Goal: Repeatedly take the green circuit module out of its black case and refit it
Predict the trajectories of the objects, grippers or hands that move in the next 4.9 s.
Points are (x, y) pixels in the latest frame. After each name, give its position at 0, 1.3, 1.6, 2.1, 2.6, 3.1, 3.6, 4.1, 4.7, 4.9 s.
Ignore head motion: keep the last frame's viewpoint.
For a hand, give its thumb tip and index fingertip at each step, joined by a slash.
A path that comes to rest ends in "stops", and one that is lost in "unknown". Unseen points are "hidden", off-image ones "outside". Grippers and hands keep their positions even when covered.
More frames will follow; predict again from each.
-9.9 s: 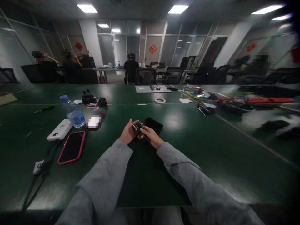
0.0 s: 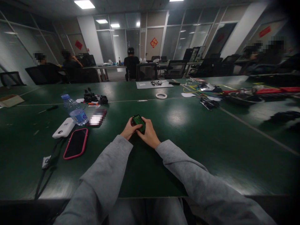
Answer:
green circuit module with small screen: (138, 122) (140, 123) (140, 123) (140, 123) (144, 122) (144, 120) (144, 121) (142, 122) stops
black case: (139, 124) (140, 125) (140, 125) (140, 125) (145, 119) (145, 120) (145, 121) (143, 121) stops
left hand: (142, 125)/(137, 118) (135, 117)/(137, 119) (135, 117)/(137, 119) (135, 117)/(138, 119) (133, 116)/(136, 117) (138, 120)/(139, 119) (141, 124)/(138, 119) (141, 123)/(137, 118) stops
right hand: (139, 130)/(141, 118) (141, 128)/(143, 122) (141, 128)/(142, 122) (140, 128)/(142, 124) (150, 118)/(149, 121) (151, 119)/(149, 120) (150, 120)/(147, 120) (147, 120)/(145, 122) (146, 121)/(146, 120) (144, 123)/(146, 120)

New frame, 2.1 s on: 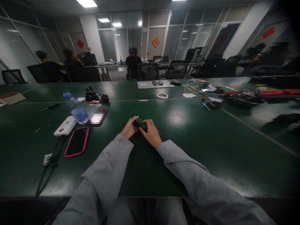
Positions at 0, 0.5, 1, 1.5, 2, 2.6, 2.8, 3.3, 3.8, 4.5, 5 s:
black case: (141, 124) (146, 119) (146, 120) (146, 121) (144, 121) stops
left hand: (136, 117)/(139, 118) (134, 116)/(137, 116) (139, 119)/(140, 118) (142, 124)/(139, 118) (142, 123)/(138, 118) (142, 122)/(137, 118) (141, 121)/(137, 117) (142, 121)/(138, 117) (143, 123)/(139, 117) stops
right hand: (141, 128)/(143, 123) (151, 118)/(150, 121) (152, 119)/(150, 120) (151, 120)/(148, 120) (148, 120)/(146, 121) (147, 121)/(147, 119) (145, 123)/(147, 119) (146, 123)/(148, 120) stops

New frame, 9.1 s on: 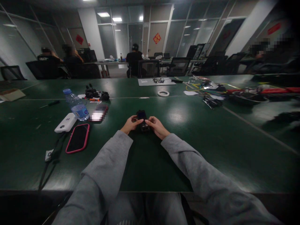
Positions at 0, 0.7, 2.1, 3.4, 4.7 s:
green circuit module with small screen: (142, 121) (142, 122) (147, 115) (145, 118) (139, 122)
left hand: (143, 120)/(140, 117) (142, 120)/(142, 120) (143, 120)/(142, 117) (138, 114)/(141, 113) (134, 113)/(141, 116)
right hand: (147, 121)/(150, 120) (145, 122)/(149, 121) (146, 121)/(152, 118) (148, 117)/(140, 120) (144, 121)/(147, 113)

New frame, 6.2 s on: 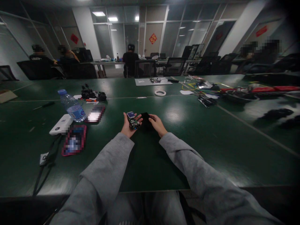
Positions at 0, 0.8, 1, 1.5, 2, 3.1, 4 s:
green circuit module with small screen: (133, 121) (131, 120) (132, 121) (134, 121) (135, 121) (138, 117) (132, 117)
right hand: (149, 118)/(149, 115) (136, 128)/(135, 121) (133, 132)/(134, 121) (135, 130)/(135, 120) (136, 129)/(136, 119) (145, 119)/(139, 119) (166, 108)/(179, 95)

